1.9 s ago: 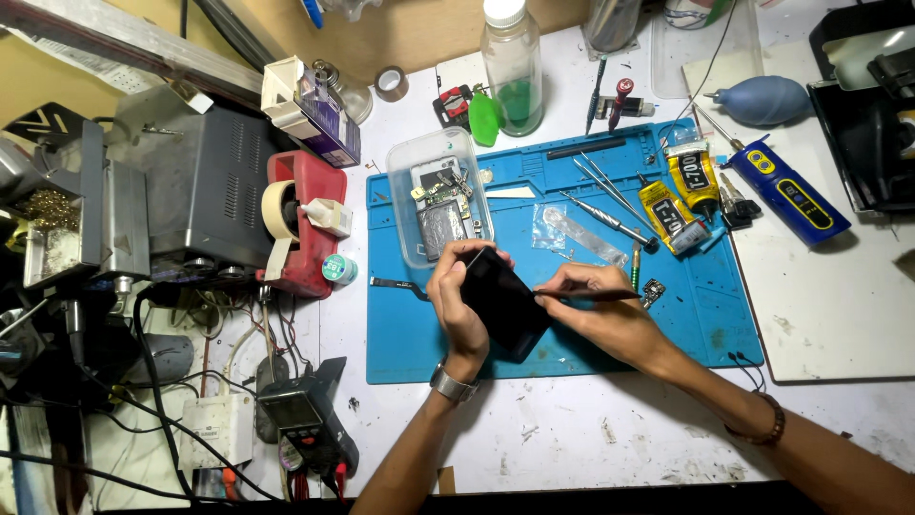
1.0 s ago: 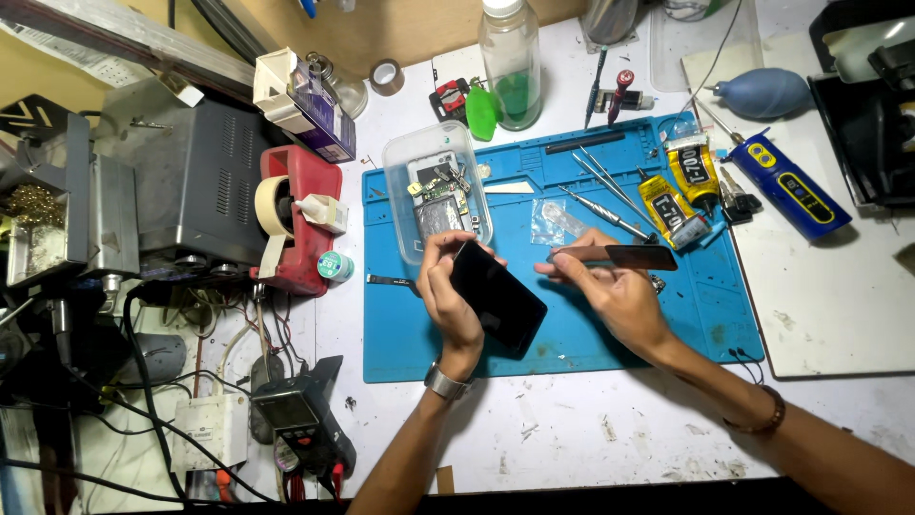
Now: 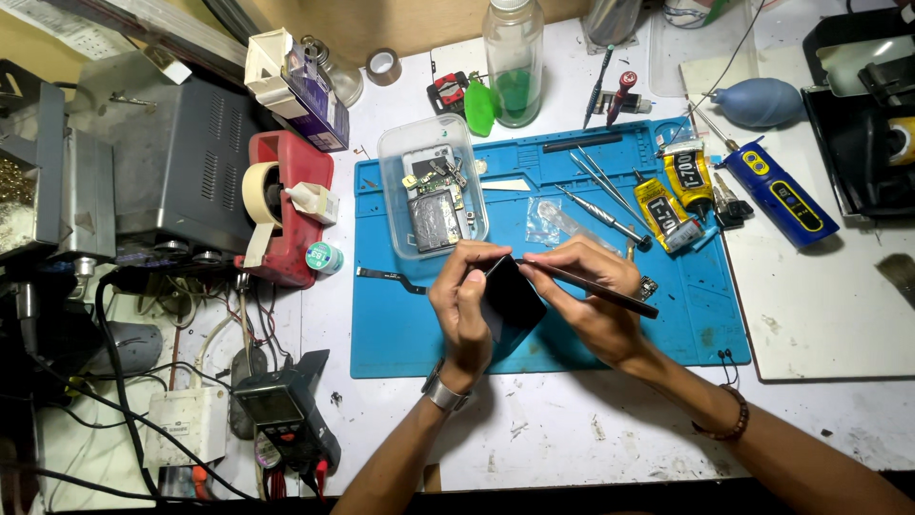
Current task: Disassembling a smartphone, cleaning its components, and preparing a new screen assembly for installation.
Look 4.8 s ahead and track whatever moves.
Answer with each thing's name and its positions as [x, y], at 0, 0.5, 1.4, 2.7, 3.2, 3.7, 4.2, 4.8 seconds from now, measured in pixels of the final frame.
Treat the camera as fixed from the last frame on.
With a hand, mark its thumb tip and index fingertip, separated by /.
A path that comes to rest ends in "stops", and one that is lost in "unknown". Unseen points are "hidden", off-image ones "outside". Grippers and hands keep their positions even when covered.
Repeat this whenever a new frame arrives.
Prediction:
flat metal pry tool with dark handle: [588, 288] [590, 289] [589, 287] [622, 244] [605, 295] [605, 298] [600, 301] [588, 291]
left hand: [476, 269]/[510, 250] [478, 270]/[512, 253] [467, 265]/[498, 249] [468, 264]/[501, 251] [479, 273]/[513, 259] [488, 278]/[520, 263] [487, 281]/[521, 265] [463, 266]/[496, 252]
right hand: [522, 269]/[531, 259] [525, 267]/[530, 259] [537, 286]/[531, 283] [557, 269]/[560, 265] [535, 276]/[539, 263] [534, 278]/[540, 270] [535, 280]/[536, 273] [542, 296]/[535, 295]

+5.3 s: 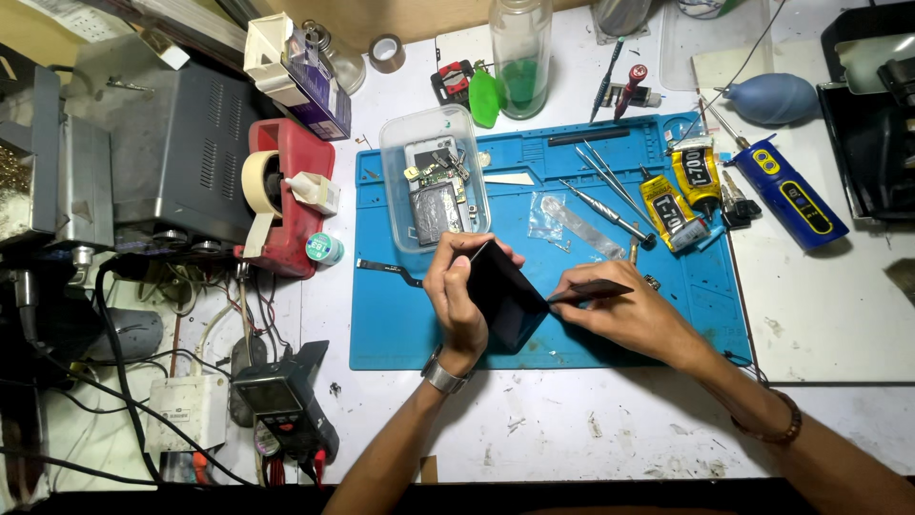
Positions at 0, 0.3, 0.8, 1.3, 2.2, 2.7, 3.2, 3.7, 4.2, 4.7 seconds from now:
flat metal pry tool with dark handle: [589, 292] [587, 287] [588, 271] [624, 223] [592, 288] [594, 290] [591, 293] [586, 306] stops
left hand: [462, 257]/[495, 244] [466, 260]/[500, 248] [459, 263]/[489, 248] [457, 262]/[487, 246] [473, 274]/[509, 256] stops
right hand: [558, 306]/[560, 318] [562, 303]/[575, 322] [558, 299]/[564, 308] [558, 269]/[555, 272] [528, 273]/[532, 255] [529, 270]/[531, 257] [525, 271]/[529, 262] stops

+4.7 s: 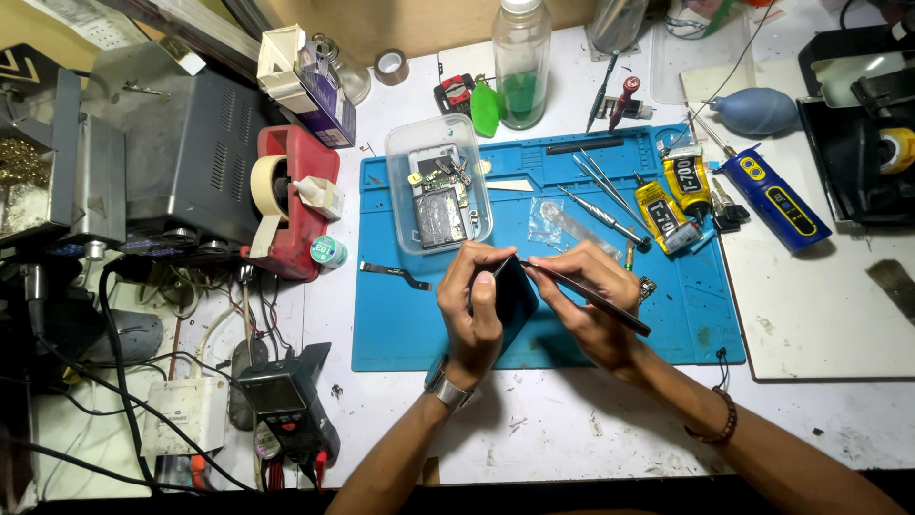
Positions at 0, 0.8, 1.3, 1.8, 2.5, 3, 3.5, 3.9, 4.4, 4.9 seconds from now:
black smartphone screen assembly: [515, 298] [499, 291] [496, 288] [498, 290] [519, 309] [523, 313] [525, 311] [521, 312] [511, 302] [507, 303]
flat metal pry tool with dark handle: [588, 296] [582, 296] [581, 293] [578, 288] [605, 274] [602, 281] [593, 284] [591, 295] stops
left hand: [481, 272]/[512, 257] [461, 257]/[492, 240] [454, 255]/[483, 241] [456, 256]/[486, 242] [482, 259]/[512, 250] [485, 267]/[516, 254] [485, 270]/[515, 254] [483, 273]/[516, 260] [472, 268]/[505, 255] [470, 264]/[503, 254]
right hand: [532, 271]/[535, 263] [534, 285]/[528, 284] [544, 296]/[542, 305] [548, 299]/[554, 310] [553, 272]/[547, 260] [541, 270]/[538, 263] [538, 269]/[537, 259] [532, 272]/[533, 266] [526, 267]/[524, 267] [532, 274]/[528, 279]

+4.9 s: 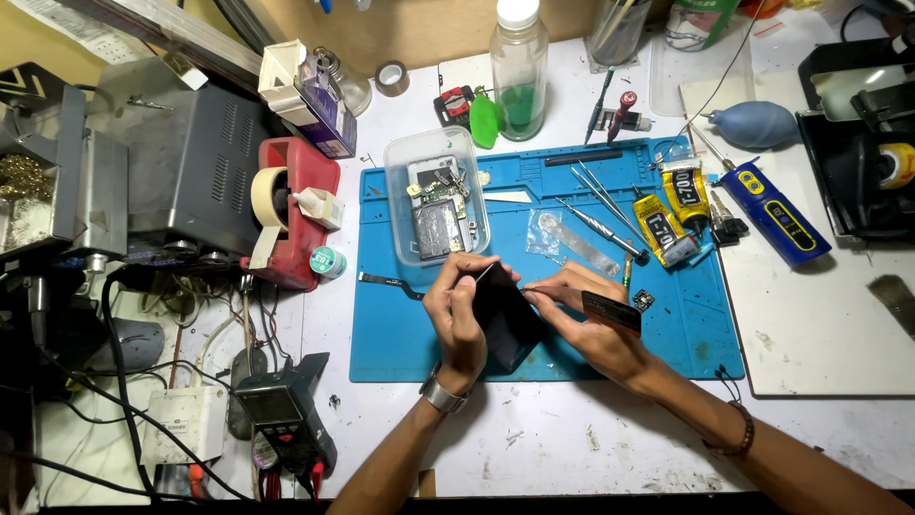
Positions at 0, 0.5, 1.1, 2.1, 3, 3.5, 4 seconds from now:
black smartphone screen assembly: [505, 316] [502, 312] [499, 310] [467, 303] [454, 328] [459, 339] [456, 311]
flat metal pry tool with dark handle: [586, 305] [586, 305] [584, 293] [572, 316] [558, 338] [558, 352] [560, 299]
left hand: [468, 278]/[501, 267] [462, 273]/[492, 261] [461, 273]/[492, 257] [429, 251]/[454, 250] [413, 257]/[435, 267] [418, 260]/[434, 273] [408, 241]/[438, 245]
right hand: [530, 287]/[527, 292] [538, 306]/[534, 314] [541, 309]/[540, 318] [531, 310]/[519, 305] [525, 368]/[508, 345] [518, 382]/[499, 358] [527, 326]/[520, 312]

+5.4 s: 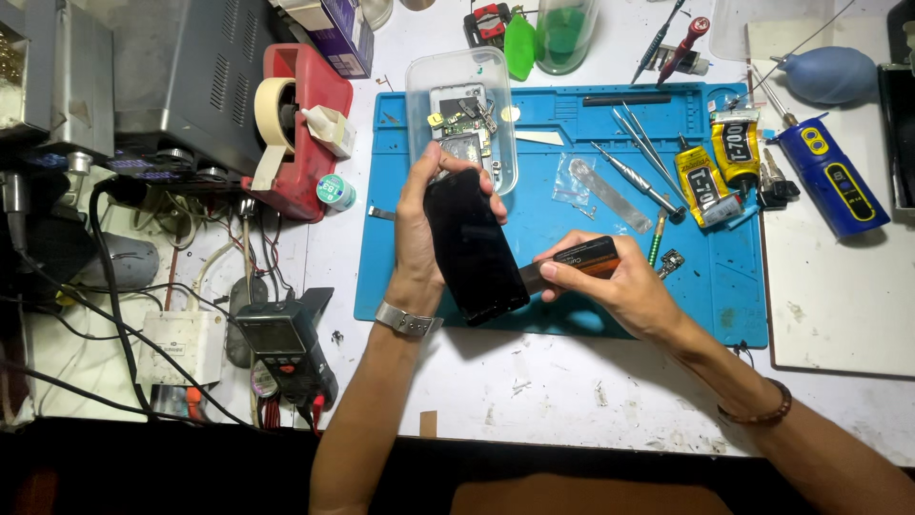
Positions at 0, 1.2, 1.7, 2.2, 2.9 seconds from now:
black smartphone screen assembly: [473, 248] [464, 236] [457, 232] [453, 229] [450, 227]
flat metal pry tool with dark handle: [568, 263] [562, 268] [556, 272] [553, 278] [539, 290]
left hand: [436, 148]/[474, 171] [407, 141]/[450, 159] [391, 141]/[438, 155] [374, 142]/[423, 151] [340, 165]/[409, 157]
right hand: [545, 272]/[538, 264] [539, 267]/[535, 271] [535, 269]/[529, 287] [532, 271]/[532, 298] [518, 283]/[517, 309]

